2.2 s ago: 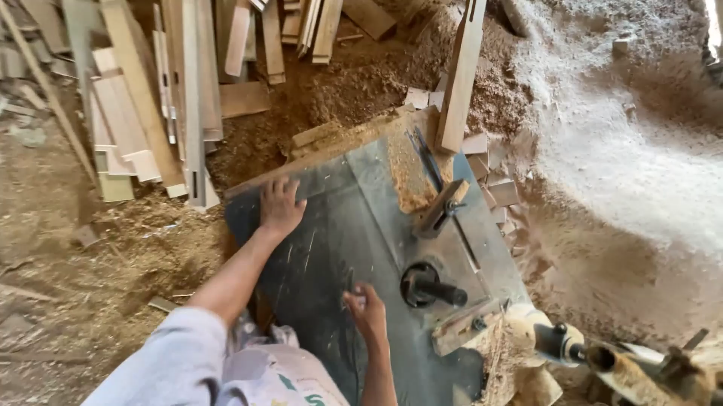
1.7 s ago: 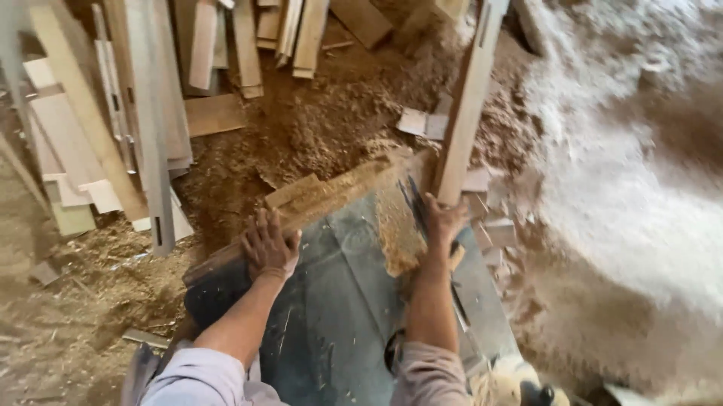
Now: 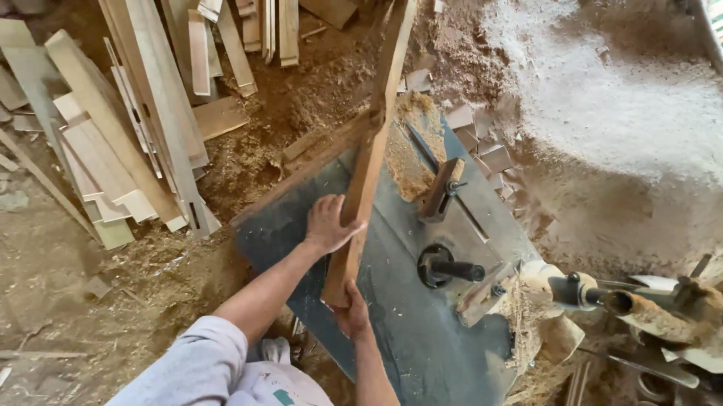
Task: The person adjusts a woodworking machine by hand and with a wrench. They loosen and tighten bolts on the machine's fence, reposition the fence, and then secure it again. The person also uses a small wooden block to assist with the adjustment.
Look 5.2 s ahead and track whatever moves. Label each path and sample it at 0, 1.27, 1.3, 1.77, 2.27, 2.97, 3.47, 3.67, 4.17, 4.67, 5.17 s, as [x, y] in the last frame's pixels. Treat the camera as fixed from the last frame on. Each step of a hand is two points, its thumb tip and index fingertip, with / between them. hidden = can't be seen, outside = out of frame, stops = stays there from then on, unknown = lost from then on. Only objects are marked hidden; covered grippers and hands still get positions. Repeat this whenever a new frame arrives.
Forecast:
long notched wooden plank: [380, 124] [330, 217] [329, 226] [286, 361] outside [413, 333] [447, 261] [451, 261] [453, 260] [437, 255] [432, 258]
left hand: [362, 220]/[340, 196] [294, 355]/[277, 336] [286, 361]/[270, 341] outside unknown
right hand: [349, 280]/[337, 274] [277, 401]/[286, 387] outside/[282, 395] [317, 346]/[317, 313] [321, 394]/[327, 365] [434, 391]/[464, 391] [462, 336]/[492, 341] [462, 335]/[490, 339] [464, 338]/[487, 340] [474, 267]/[486, 263] [468, 273]/[469, 253]

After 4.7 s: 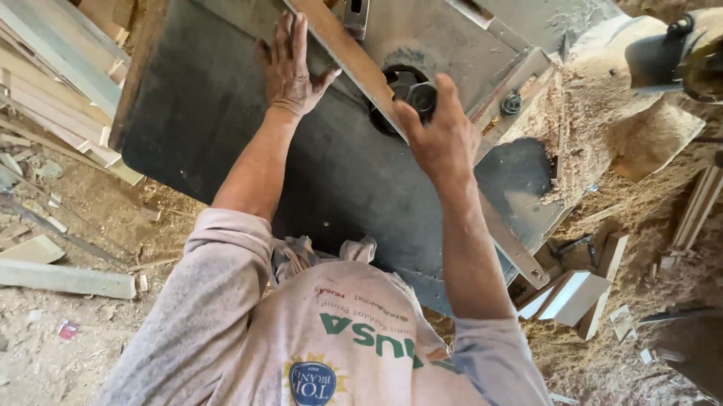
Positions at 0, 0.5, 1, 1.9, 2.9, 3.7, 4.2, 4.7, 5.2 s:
long notched wooden plank: [382, 97] [384, 102] [381, 101] [384, 97] [379, 86] [386, 89] [402, 109] stops
adjustable wrench: hidden hidden hidden hidden hidden hidden hidden [582, 180] [618, 214]
left hand: [341, 68]/[301, 22] [341, 66]/[304, 24] [339, 67]/[300, 24] [340, 65]/[302, 17] [339, 58]/[296, 15] [353, 69]/[312, 26] [392, 182]/[367, 160] [389, 172]/[363, 153] [371, 169]/[341, 152]
right hand: [400, 107]/[438, 86] [406, 117]/[401, 82] [396, 108]/[414, 78] [460, 208]/[511, 185] [479, 206]/[510, 197] [493, 219]/[517, 213] [624, 239]/[625, 234] [589, 163]/[580, 174] [642, 199]/[635, 200]

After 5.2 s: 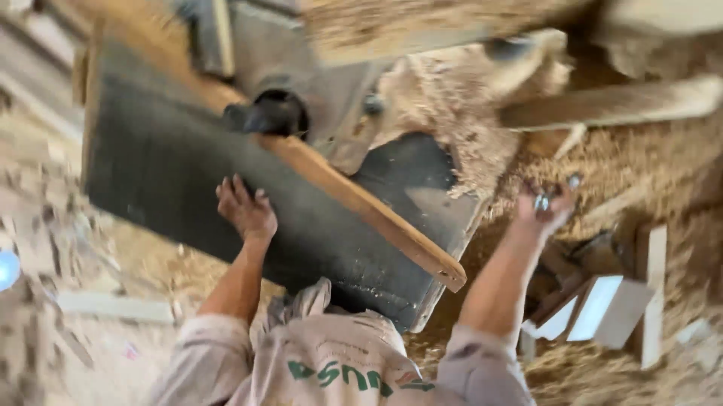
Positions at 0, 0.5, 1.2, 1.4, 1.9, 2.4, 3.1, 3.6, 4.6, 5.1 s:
adjustable wrench: [542, 203] [419, 155] [320, 227] [310, 226] [311, 190] [279, 169] [297, 188] [325, 129] [262, 246] [262, 246]
slim combination wrench: [568, 184] [477, 121] [438, 143] stops
left hand: [258, 189]/[233, 178] [259, 192]/[232, 179] [258, 193]/[231, 180] [258, 193]/[230, 180] [264, 193]/[231, 178] [262, 190]/[231, 178] [269, 194]/[234, 179] [265, 193]/[236, 179] [157, 102]/[147, 96] [169, 54]/[160, 40]
right hand: [565, 182]/[559, 184] [447, 166]/[450, 163] [388, 203]/[389, 199] [387, 212]/[393, 206] [389, 194]/[387, 200] [367, 186]/[364, 193] [373, 185]/[370, 193] [410, 120]/[418, 123] [437, 282]/[449, 281] [432, 247]/[428, 250]

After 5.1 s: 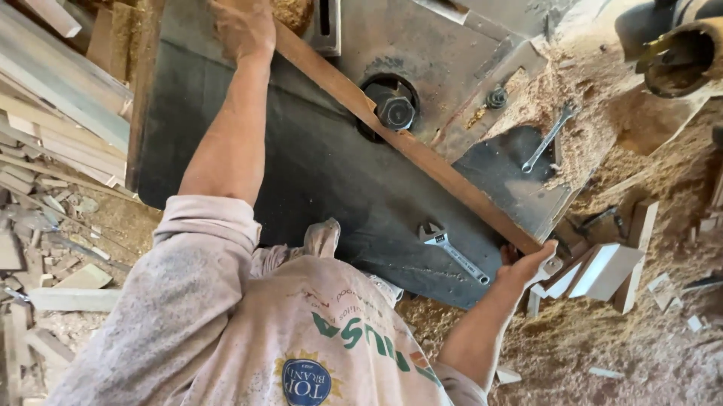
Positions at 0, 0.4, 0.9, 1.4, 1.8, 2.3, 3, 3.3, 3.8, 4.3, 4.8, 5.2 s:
left hand: [237, 19]/[227, 2] [246, 31]/[248, 3] [305, 12]/outside [285, 21]/[228, 19] [282, 24]/[225, 21] [283, 26]/[229, 23] [288, 24]/[228, 22] [286, 24]/[227, 22] [283, 26]/[228, 22] [279, 24]/[226, 22] [277, 25]/[222, 19] [281, 22]/[219, 20]
right hand: [556, 245]/[531, 245] [563, 246]/[543, 246] [559, 245]/[532, 242] [558, 249]/[534, 247] [562, 245]/[542, 258] [382, 129]/[418, 114] [379, 135]/[375, 93] [374, 133]/[377, 91] [388, 149]/[416, 104] [483, 228]/[499, 207] [487, 227]/[497, 206] [477, 230]/[504, 202]

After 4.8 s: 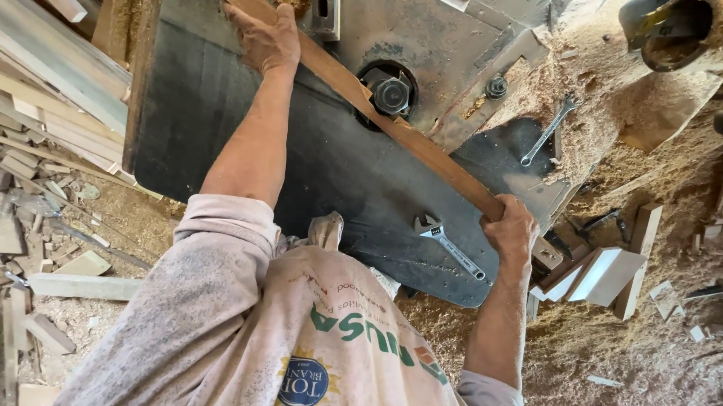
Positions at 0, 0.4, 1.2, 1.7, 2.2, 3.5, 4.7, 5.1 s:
long notched wooden plank: [366, 104] [365, 102] [364, 102] [360, 107] [303, 72] [287, 35] [276, 25] [301, 42]
slim combination wrench: [547, 132] [547, 132] [560, 132] [406, 85] outside outside outside outside
left hand: [280, 12]/[225, 4] [283, 8]/[222, 5] [348, 2]/outside outside outside outside outside outside
right hand: [484, 218]/[495, 198] [474, 220]/[501, 193] [548, 149]/[550, 148] [410, 100]/[399, 93] [316, 18]/[311, 19] outside [316, 46]/[293, 35] [315, 8]/[303, 13]

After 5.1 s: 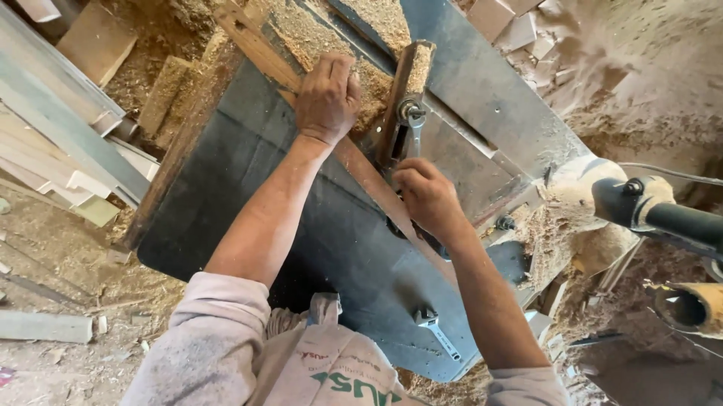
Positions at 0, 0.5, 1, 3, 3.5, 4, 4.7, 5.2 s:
long notched wooden plank: [376, 186] [381, 193] [388, 197] [392, 203] [394, 208] [400, 212] [397, 214] [394, 209]
slim combination wrench: [415, 147] [486, 112] [435, 42] [456, 124] [466, 132] [477, 140] [462, 254] [430, 235]
slotted fence block: [407, 104] [407, 104] [400, 109] [378, 109] [377, 112] stops
left hand: [350, 71]/[351, 62] [353, 75]/[352, 65] [351, 73]/[351, 64] [380, 131]/[374, 99] [379, 135]/[366, 118] [391, 139]/[379, 97] [343, 170]/[377, 143] [344, 170]/[379, 144]
right hand: [406, 176]/[397, 181] [481, 125]/[493, 123] [407, 46]/[417, 51] [443, 164]/[444, 178] unknown

